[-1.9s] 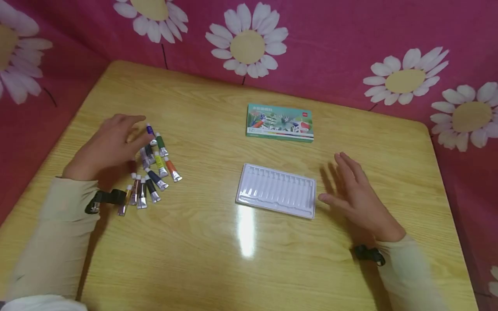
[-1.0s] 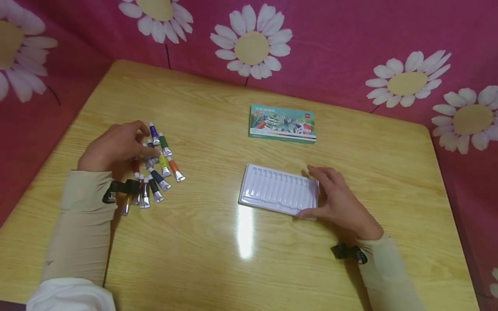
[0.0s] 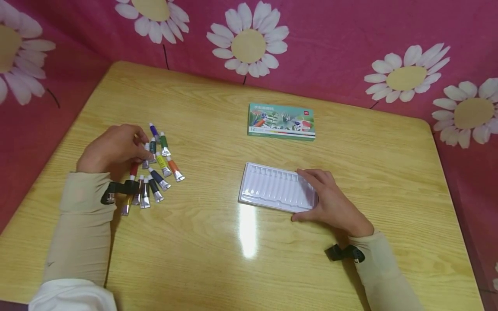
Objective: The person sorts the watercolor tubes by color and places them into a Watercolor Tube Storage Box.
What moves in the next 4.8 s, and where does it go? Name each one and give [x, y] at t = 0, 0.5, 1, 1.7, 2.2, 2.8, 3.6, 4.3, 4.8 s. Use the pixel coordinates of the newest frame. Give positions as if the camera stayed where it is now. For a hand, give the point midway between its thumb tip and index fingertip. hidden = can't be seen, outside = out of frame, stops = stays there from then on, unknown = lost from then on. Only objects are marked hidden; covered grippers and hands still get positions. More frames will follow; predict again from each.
white paint tube: [146, 156] [143, 153] [158, 141] [203, 143] [223, 150] [244, 162] [254, 168] stops
left hand: [158, 152] [155, 149] [172, 141] [213, 141] [231, 147] [250, 157] [260, 166] [263, 170] [262, 172]

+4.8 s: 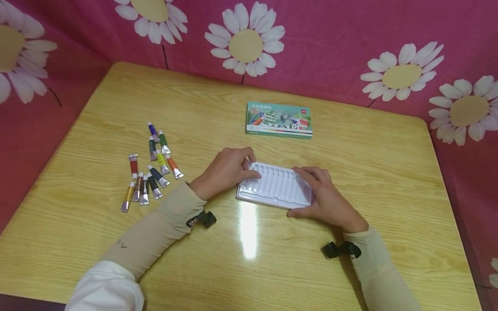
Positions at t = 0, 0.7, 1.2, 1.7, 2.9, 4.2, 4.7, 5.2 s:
white paint tube: [251, 169] [250, 170] [248, 177] [248, 179] [247, 181] [248, 176] stops
left hand: [260, 170] [259, 172] [255, 170] [255, 171] [254, 175] [246, 161] [235, 153] [202, 141]

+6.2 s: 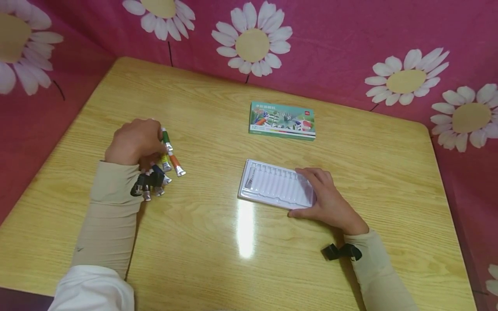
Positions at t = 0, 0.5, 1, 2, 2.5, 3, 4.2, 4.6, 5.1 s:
lemon yellow paint tube: [165, 160] [166, 161] [168, 161] [179, 148] [200, 149] [220, 157] [248, 163] [254, 166] [261, 165]
left hand: [168, 153] [175, 156] [178, 153] [191, 145] [212, 144] [229, 153] [256, 159] [262, 162] [267, 163]

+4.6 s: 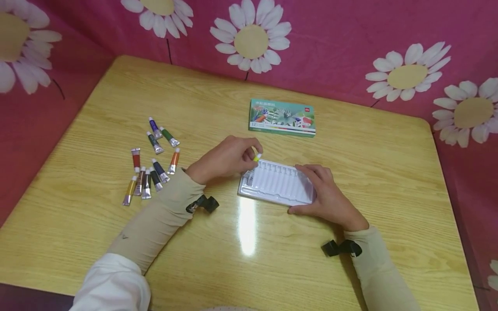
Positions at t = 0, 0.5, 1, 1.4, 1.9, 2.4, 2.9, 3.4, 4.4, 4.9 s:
lemon yellow paint tube: [254, 163] [260, 162] [259, 167] [256, 169] [255, 172] [255, 174] [257, 172] [256, 174] hidden hidden
left hand: [261, 159] [267, 161] [265, 165] [263, 167] [262, 168] [261, 172] [260, 174] [264, 173] stops

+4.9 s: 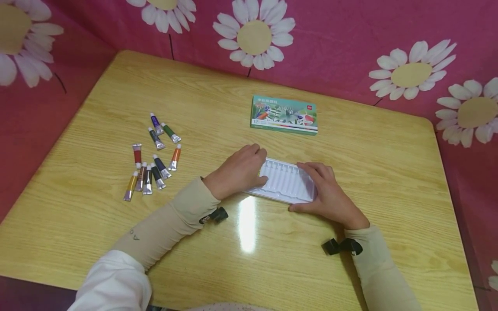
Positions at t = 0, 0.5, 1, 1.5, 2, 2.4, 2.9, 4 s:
left hand: [267, 169] [264, 167] [251, 159] [239, 153] [224, 149] [207, 137] [191, 135] [174, 130]

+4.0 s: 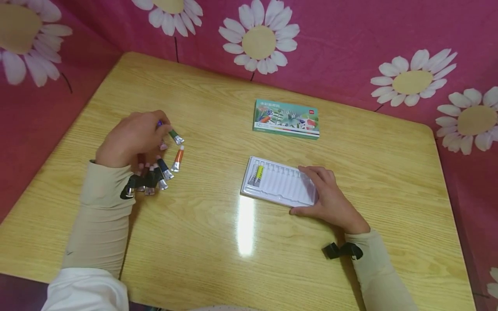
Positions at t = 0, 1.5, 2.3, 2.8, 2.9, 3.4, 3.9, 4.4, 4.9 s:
ochre yellow paint tube: [135, 186] [135, 186] [135, 186] [134, 181] [133, 179] [150, 163] [178, 155] [208, 152] [231, 156]
left hand: [178, 131] [161, 138] [146, 162] [146, 178] [144, 177] [163, 162] [188, 157] [216, 154] [238, 156]

